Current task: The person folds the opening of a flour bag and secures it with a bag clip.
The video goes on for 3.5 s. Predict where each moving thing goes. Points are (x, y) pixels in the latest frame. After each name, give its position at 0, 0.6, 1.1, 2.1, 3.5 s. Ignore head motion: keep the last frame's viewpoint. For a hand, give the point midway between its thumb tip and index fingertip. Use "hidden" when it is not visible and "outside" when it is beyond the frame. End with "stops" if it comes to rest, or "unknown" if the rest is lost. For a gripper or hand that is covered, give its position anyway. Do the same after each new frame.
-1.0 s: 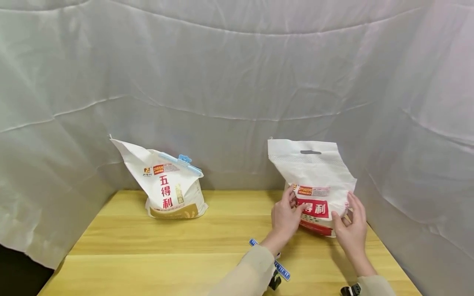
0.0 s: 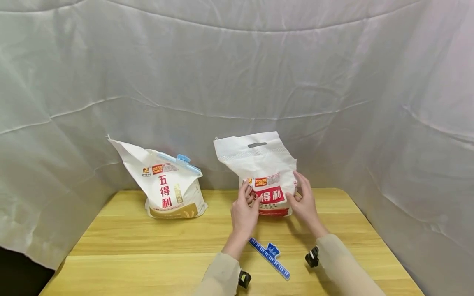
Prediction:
left hand: (256, 188) (233, 187) (225, 187) (227, 172) (243, 135)
right hand: (291, 183) (268, 179) (261, 180) (278, 173) (264, 159)

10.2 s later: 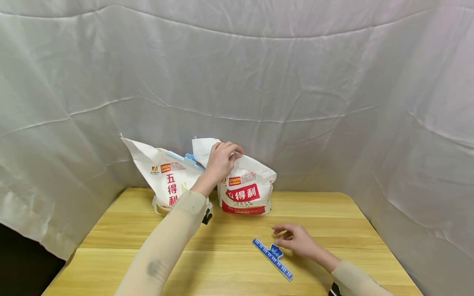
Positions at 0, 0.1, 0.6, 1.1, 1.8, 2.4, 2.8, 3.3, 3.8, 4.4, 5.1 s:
dark blue bag clip: (273, 257) (273, 257) (273, 258) (274, 256) (275, 247) (272, 230) (273, 215) (277, 198) (277, 184) (275, 171) (269, 159)
right hand: (275, 236) (274, 239) (275, 249) (276, 248) (278, 239) (277, 222) (280, 210) (286, 195) (286, 182) (283, 170) (279, 158)

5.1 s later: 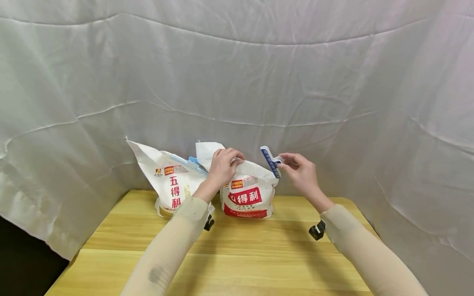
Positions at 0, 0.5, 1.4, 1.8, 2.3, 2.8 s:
dark blue bag clip: (271, 162) (266, 160) (260, 167) stops
right hand: (281, 161) (275, 158) (266, 163) stops

